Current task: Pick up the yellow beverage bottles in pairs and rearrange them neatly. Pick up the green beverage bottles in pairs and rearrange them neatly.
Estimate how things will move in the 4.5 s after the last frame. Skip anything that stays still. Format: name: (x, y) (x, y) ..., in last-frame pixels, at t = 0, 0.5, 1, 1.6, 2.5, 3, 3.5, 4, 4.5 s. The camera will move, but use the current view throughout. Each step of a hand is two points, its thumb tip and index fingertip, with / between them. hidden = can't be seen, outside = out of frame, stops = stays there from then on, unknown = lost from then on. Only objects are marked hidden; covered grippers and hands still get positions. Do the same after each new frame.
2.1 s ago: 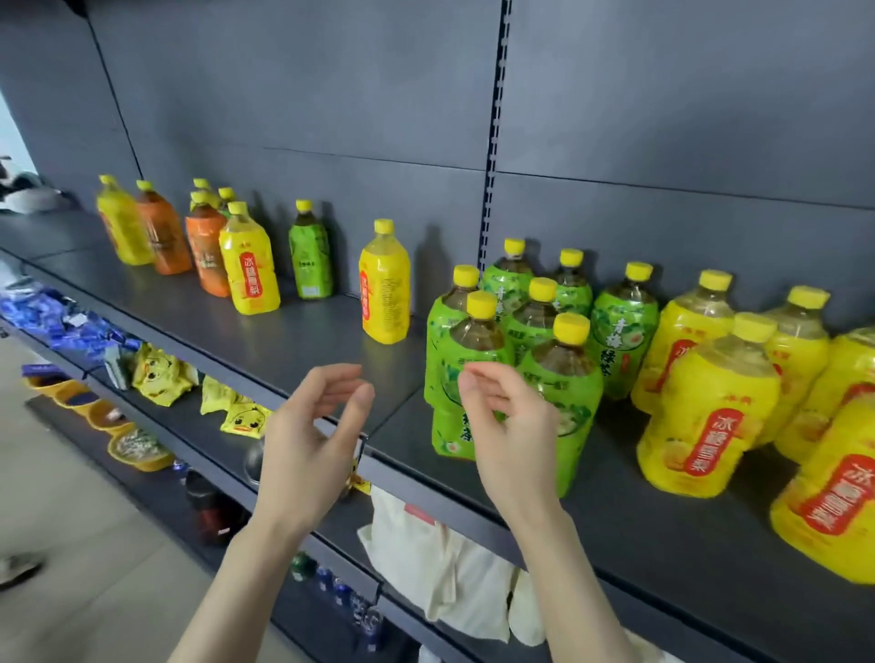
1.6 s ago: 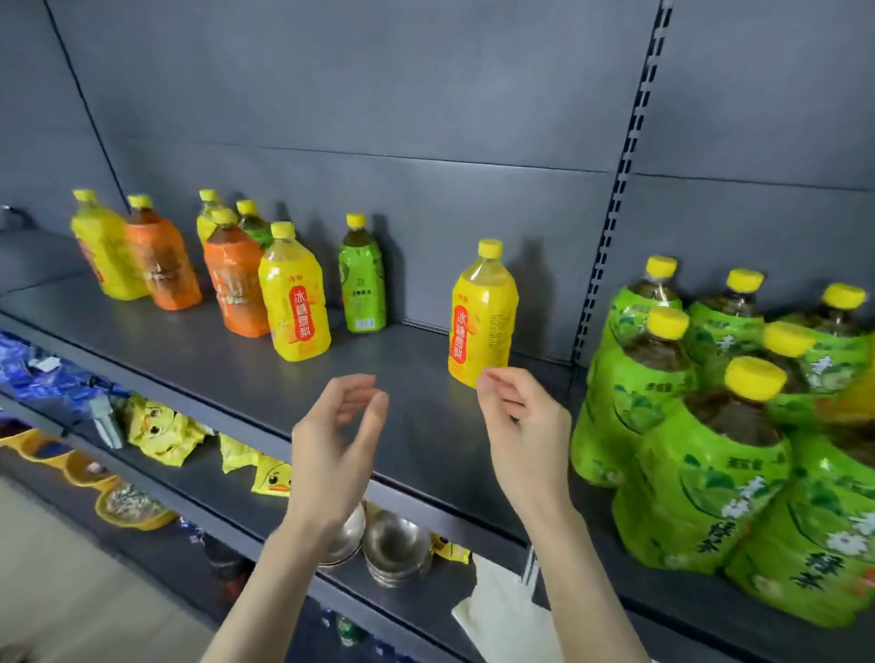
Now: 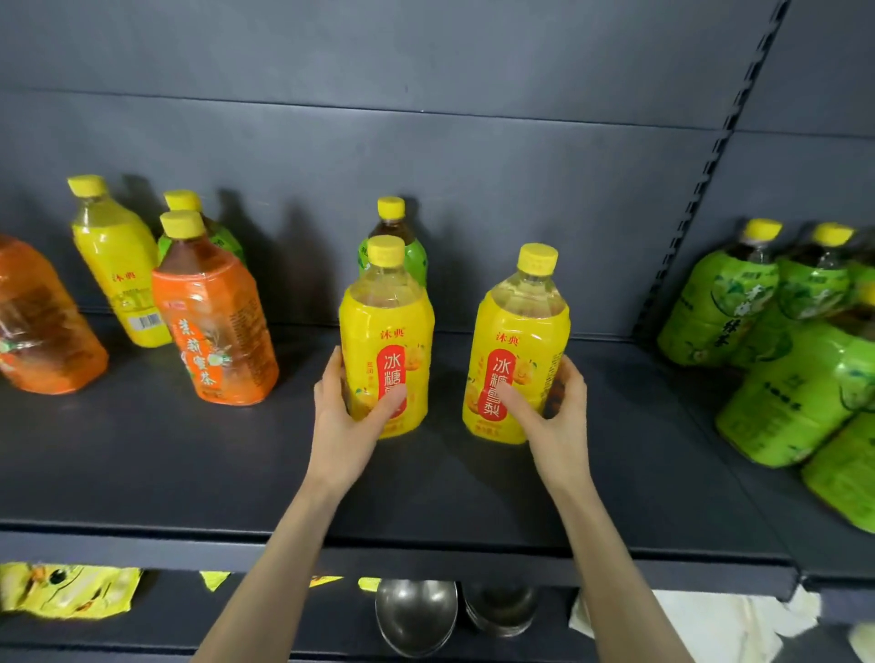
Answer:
yellow pear drink bottle: (387, 344) (407, 361) (618, 406) outside outside outside outside outside outside
yellow pear drink bottle: (517, 351) (521, 373) (767, 442) outside outside outside outside outside outside
left hand: (411, 384)/(352, 342) (411, 377)/(380, 342) (632, 414)/(587, 387) outside outside outside outside outside outside
right hand: (498, 388)/(544, 347) (516, 378)/(525, 355) (790, 434)/(747, 410) outside outside outside outside outside outside

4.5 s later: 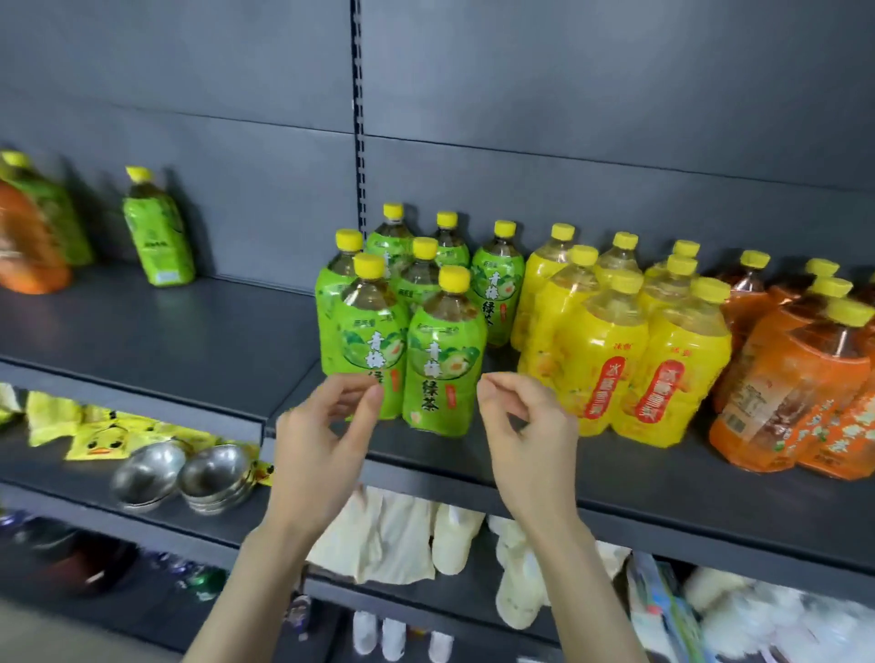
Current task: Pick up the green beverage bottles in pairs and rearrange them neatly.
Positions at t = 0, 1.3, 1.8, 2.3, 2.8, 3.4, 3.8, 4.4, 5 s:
green tea bottle: (157, 232) (157, 232) (157, 232) (162, 230) (116, 241) (91, 239) (53, 246) outside outside
green tea bottle: (53, 215) (53, 215) (53, 215) (53, 215) (53, 215) (49, 218) outside outside outside
orange jasmine tea bottle: (23, 242) (23, 242) (25, 232) (56, 224) stops
left hand: (378, 388)/(384, 388) outside outside (32, 233)/(31, 226) (14, 228)/(27, 228) (24, 219)/(14, 203) outside outside outside
right hand: (481, 385)/(475, 380) (46, 244)/(47, 242) (73, 243)/(93, 240) (118, 239)/(175, 238) (79, 249)/(131, 240) (41, 241)/(108, 241) (3, 249)/(70, 249) outside outside

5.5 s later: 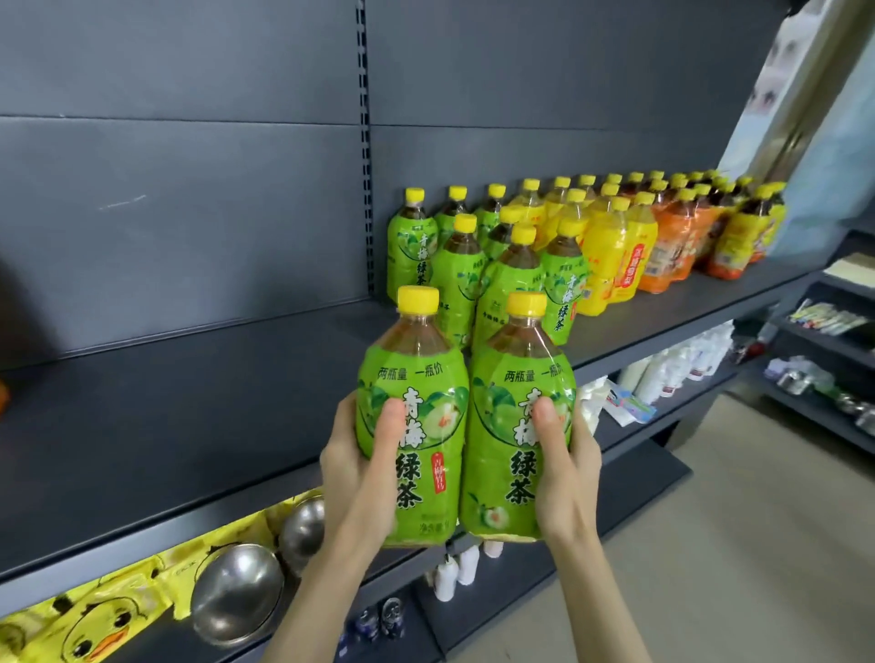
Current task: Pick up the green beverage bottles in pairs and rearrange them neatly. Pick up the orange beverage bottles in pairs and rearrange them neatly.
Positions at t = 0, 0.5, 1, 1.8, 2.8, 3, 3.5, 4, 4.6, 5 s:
green tea bottle: (520, 424) (571, 330) (573, 307) (559, 286) stops
green tea bottle: (412, 422) (506, 327) (526, 311) (517, 296) stops
left hand: (390, 402)/(392, 384) (489, 317)/(470, 314) (517, 308)/(476, 306) (520, 291)/(470, 294) (419, 391)/(418, 386) (289, 474)/(286, 465) outside outside outside outside
right hand: (536, 396)/(524, 378) (586, 310)/(570, 313) (589, 297)/(579, 289) (568, 278)/(578, 259) (499, 339)/(496, 333) (384, 401)/(380, 393) (47, 474)/(37, 461) outside outside outside

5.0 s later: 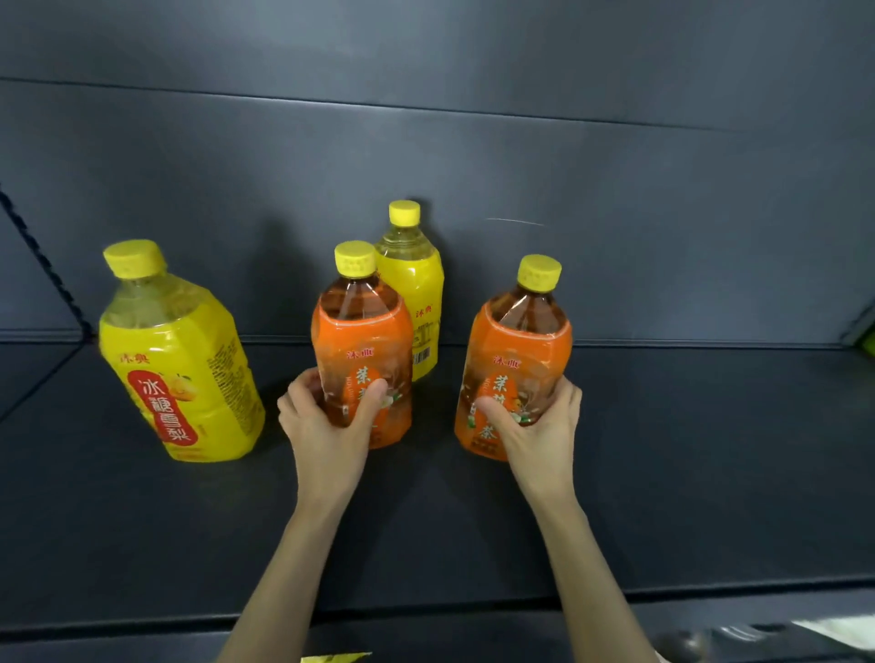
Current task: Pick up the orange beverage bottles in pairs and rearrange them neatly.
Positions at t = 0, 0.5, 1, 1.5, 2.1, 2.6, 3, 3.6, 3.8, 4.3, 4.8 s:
orange jasmine tea bottle: (514, 364) (508, 373) (721, 452) outside outside outside outside outside outside outside outside
orange jasmine tea bottle: (362, 351) (379, 372) (539, 421) outside outside outside outside outside outside outside outside
left hand: (383, 386)/(323, 363) (399, 388)/(363, 369) (576, 444)/(542, 412) outside outside outside outside outside outside outside outside
right hand: (479, 401)/(534, 362) (474, 401)/(514, 367) (726, 478)/(704, 440) outside outside outside outside outside outside outside outside

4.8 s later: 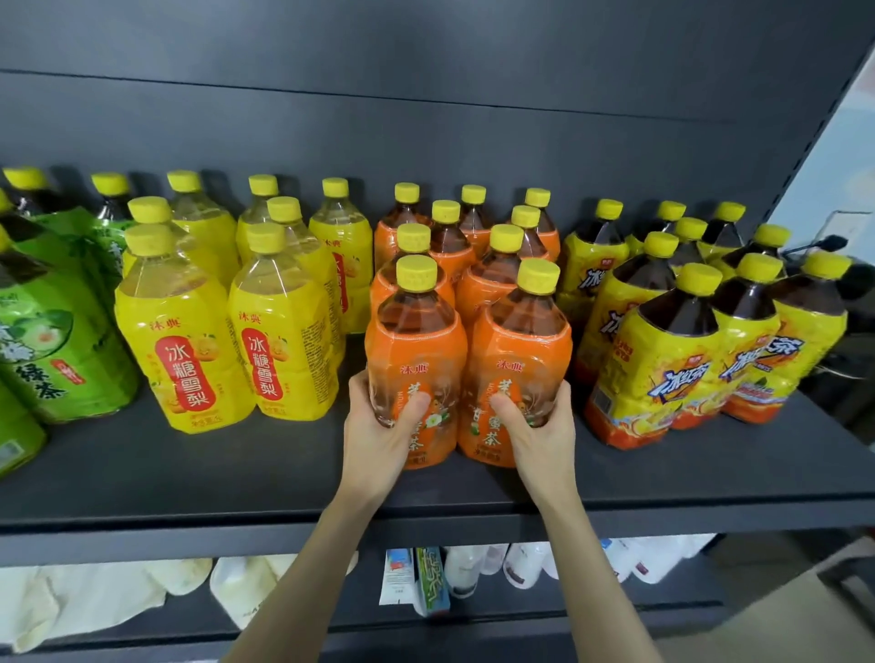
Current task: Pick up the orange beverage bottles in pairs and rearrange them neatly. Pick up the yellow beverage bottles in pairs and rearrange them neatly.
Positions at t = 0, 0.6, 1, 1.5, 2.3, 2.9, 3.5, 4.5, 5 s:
left hand: (427, 392)/(385, 359) (431, 412)/(392, 373) (314, 434)/(317, 429) outside outside outside outside outside outside
right hand: (491, 394)/(527, 361) (496, 409)/(547, 373) (468, 432)/(469, 416) outside outside outside outside outside outside

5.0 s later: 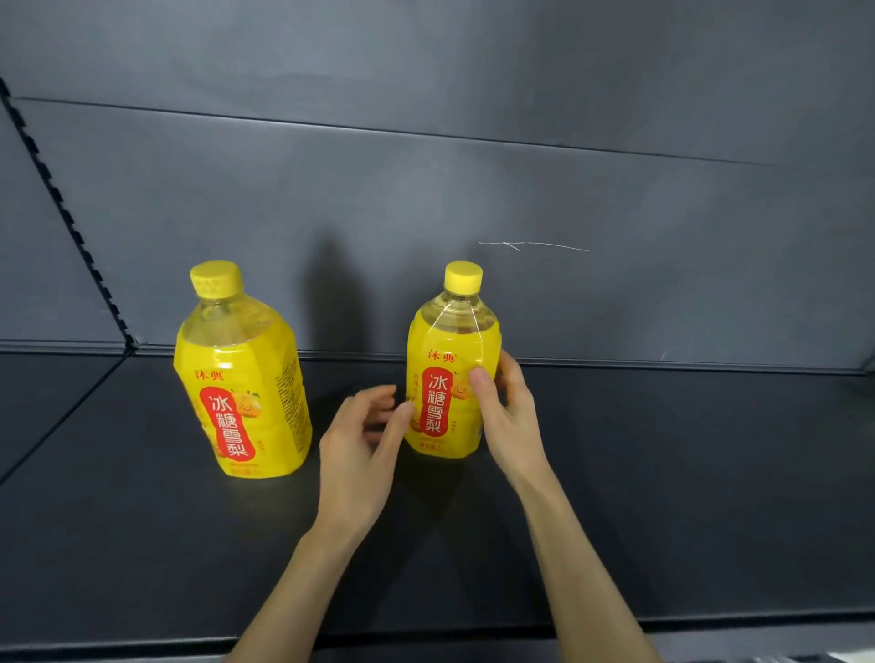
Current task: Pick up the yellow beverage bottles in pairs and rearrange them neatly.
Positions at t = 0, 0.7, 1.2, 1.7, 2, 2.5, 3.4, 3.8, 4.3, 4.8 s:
yellow pear drink bottle: (453, 365) (445, 384) (448, 388) (660, 469) outside outside outside outside outside outside
yellow pear drink bottle: (243, 379) (265, 377) (346, 386) (538, 430) outside outside outside outside outside outside
left hand: (406, 407)/(397, 387) (288, 402)/(230, 377) (363, 406)/(324, 374) (569, 444)/(523, 409) outside/(836, 550) outside outside outside outside outside
right hand: (472, 371)/(476, 339) (467, 390)/(465, 357) (439, 402)/(458, 372) (711, 470)/(657, 444) outside outside outside outside outside outside

